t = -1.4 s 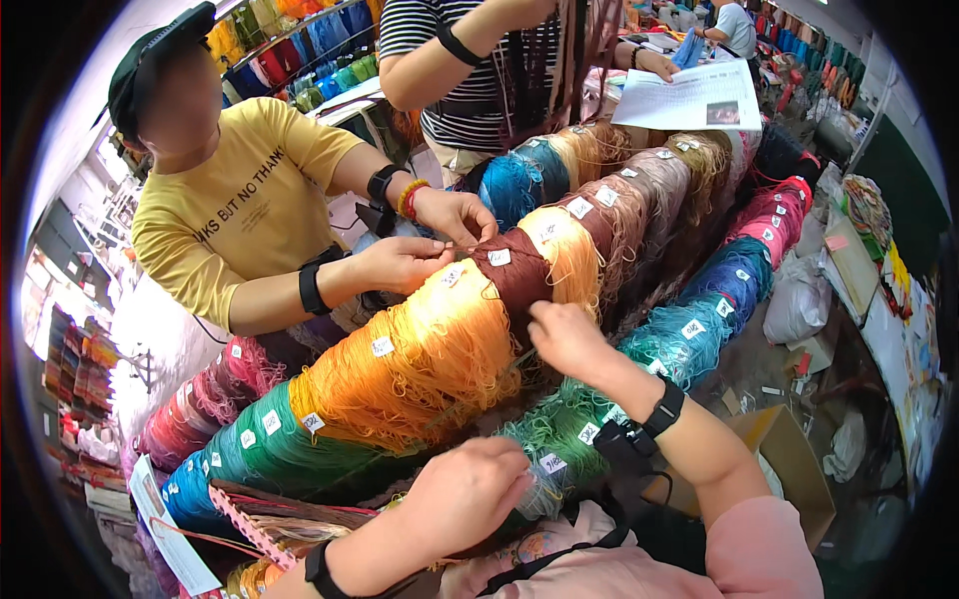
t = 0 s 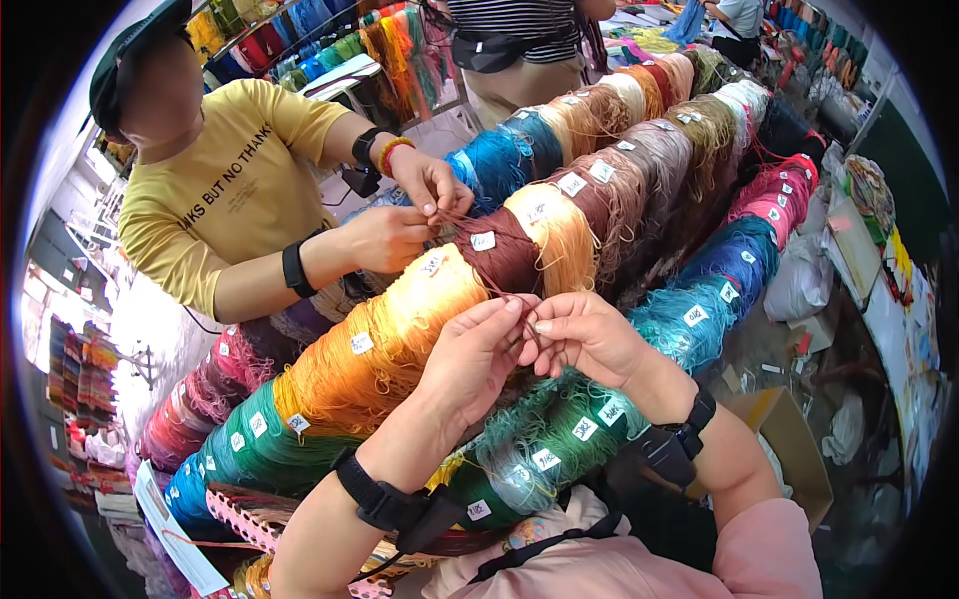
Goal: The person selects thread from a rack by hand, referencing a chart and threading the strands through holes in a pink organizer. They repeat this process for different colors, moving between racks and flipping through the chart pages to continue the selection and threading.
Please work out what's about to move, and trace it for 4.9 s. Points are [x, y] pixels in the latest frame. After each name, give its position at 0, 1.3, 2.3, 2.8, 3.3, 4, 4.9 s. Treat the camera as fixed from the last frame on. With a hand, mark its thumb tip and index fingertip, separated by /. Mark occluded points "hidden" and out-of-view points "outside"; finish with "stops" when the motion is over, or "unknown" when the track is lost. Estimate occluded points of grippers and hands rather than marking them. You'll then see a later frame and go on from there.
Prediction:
reddish-brown thread strands: [523, 310] hidden [521, 323] [502, 356] [510, 340] [520, 317] [441, 331]
left hand: [512, 302]/[535, 305] [128, 474]/[120, 448] [457, 335]/[484, 344] [454, 326]/[471, 333] [60, 407]/[60, 389] [512, 302]/[529, 313] [381, 291]/[394, 304]
right hand: [542, 323]/[533, 336] [513, 299]/[513, 300] [545, 333]/[535, 335] [526, 381]/[516, 367] [501, 297]/[501, 301] [543, 333]/[531, 339] [526, 312]/[518, 309]

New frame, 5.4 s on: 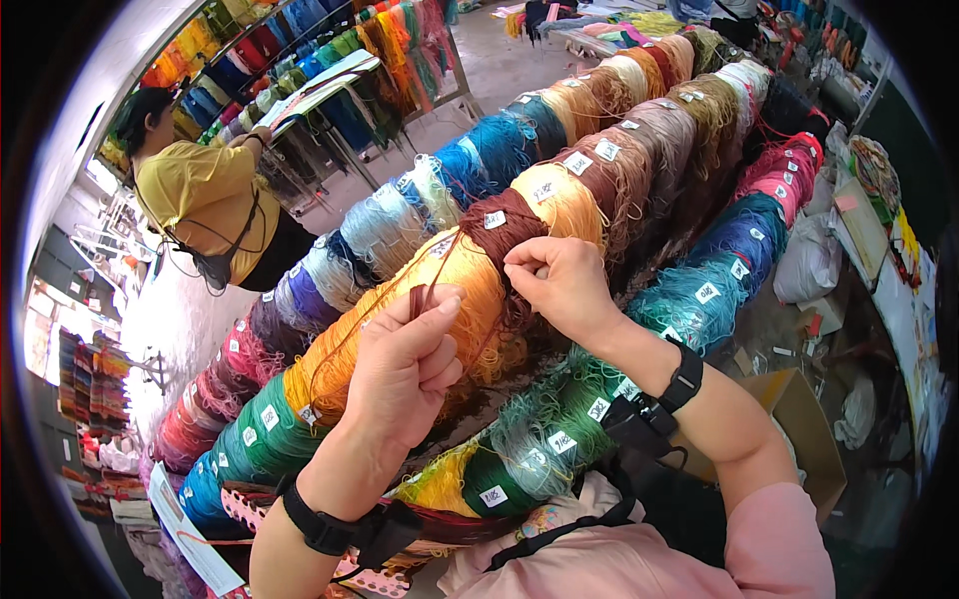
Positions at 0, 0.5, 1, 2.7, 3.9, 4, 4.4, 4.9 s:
reddish-brown thread strands: [439, 277] [440, 274] [449, 271] hidden hidden hidden [181, 571] [272, 273]
right hand: [515, 269]/[515, 269] [515, 272]/[512, 278] [520, 269]/[516, 276] [537, 249]/[494, 186] unknown

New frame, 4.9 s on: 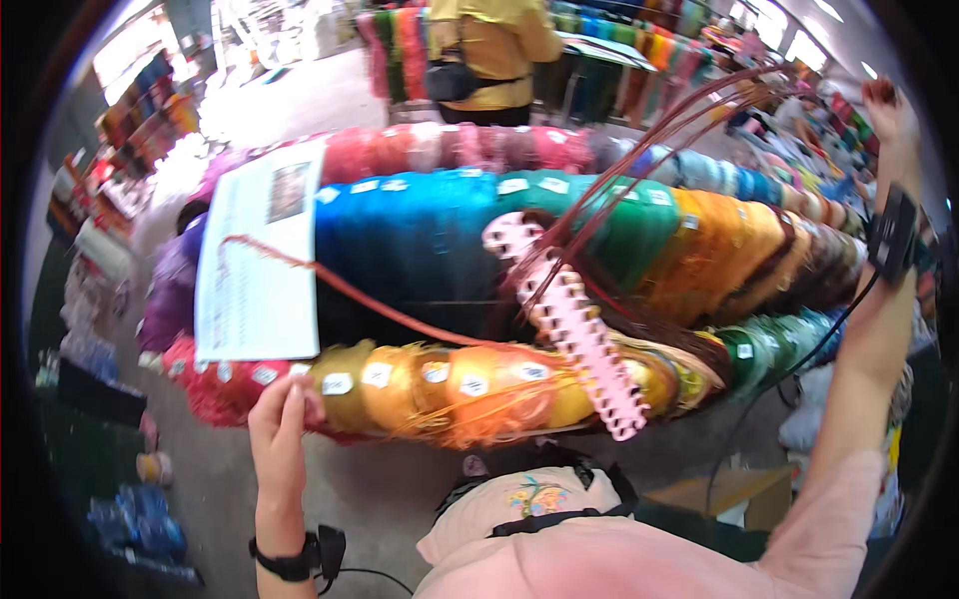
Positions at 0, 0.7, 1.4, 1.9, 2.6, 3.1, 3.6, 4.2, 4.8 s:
reddish-brown thread strands: [659, 132] [667, 305] [673, 312] [670, 317] [639, 343] [623, 369] [439, 490] hidden hidden
pink thread organizer with threads: [569, 322] [546, 330] [536, 320] [535, 318] [529, 327] [528, 325] [517, 316] [624, 233] [557, 248]
left hand: [309, 388]/[324, 383] [584, 423]/[590, 416] [584, 408]/[592, 398] [543, 416]/[544, 406] [572, 429]/[586, 401] [612, 434]/[590, 394] [278, 527]/[295, 545] [268, 398]/[262, 385] [333, 349]/[307, 337]

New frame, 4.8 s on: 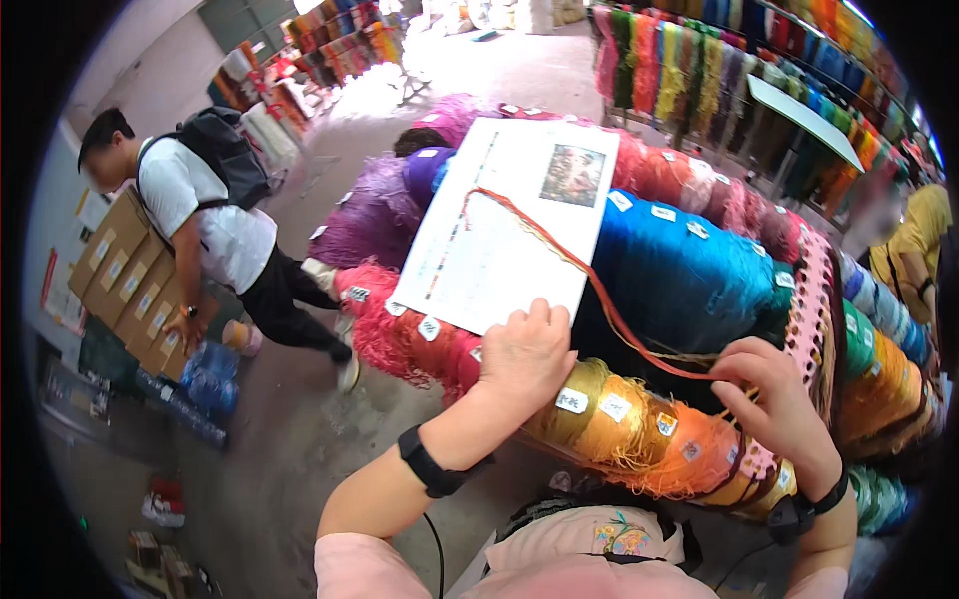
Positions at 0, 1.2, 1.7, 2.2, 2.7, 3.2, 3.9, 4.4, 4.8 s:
white paper color chart: [512, 225] [492, 221] [538, 254] [531, 202] [510, 238] [541, 293] [610, 201] stops
left hand: [567, 353]/[550, 332] [312, 108]/[322, 97] [450, 193]/[457, 148] [394, 85]/[421, 77] [435, 177]/[470, 171] [444, 212]/[461, 214] [705, 483]/[723, 475] [735, 460]/[749, 453] [827, 468]/[837, 462]
right hand: [726, 384]/[728, 372] [555, 261]/[551, 261] [610, 277]/[595, 255] [629, 299]/[616, 289] [606, 299]/[595, 283] [620, 363]/[652, 319] [817, 484]/[819, 476] [847, 522]/[849, 513] [904, 458]/[905, 450]

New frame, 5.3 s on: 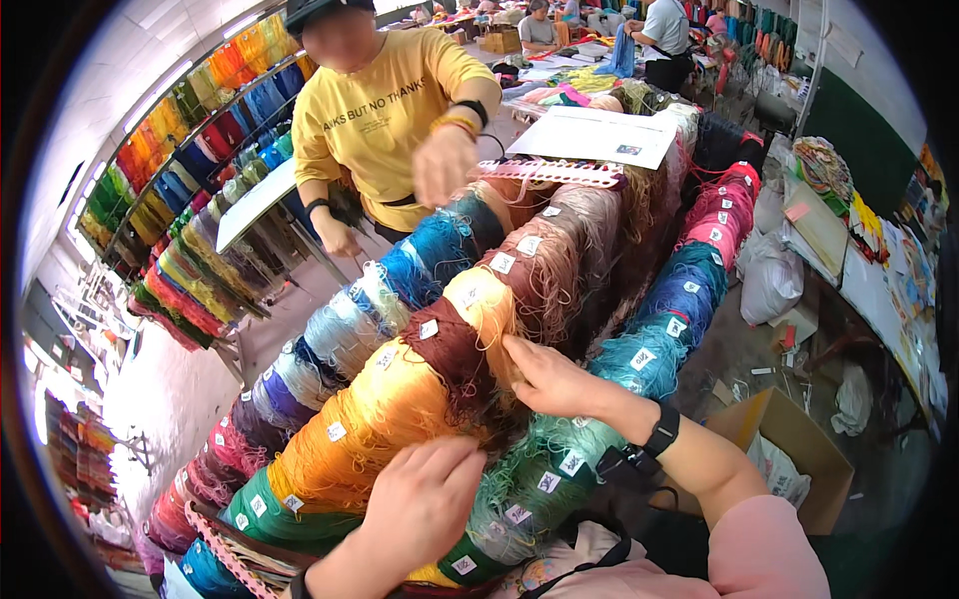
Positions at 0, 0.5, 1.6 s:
left hand: [472, 482]/[479, 461] [482, 358]/[487, 331] [486, 326]/[494, 296]
right hand: [517, 383]/[507, 343] [544, 329]/[539, 327] [529, 289]/[527, 286]

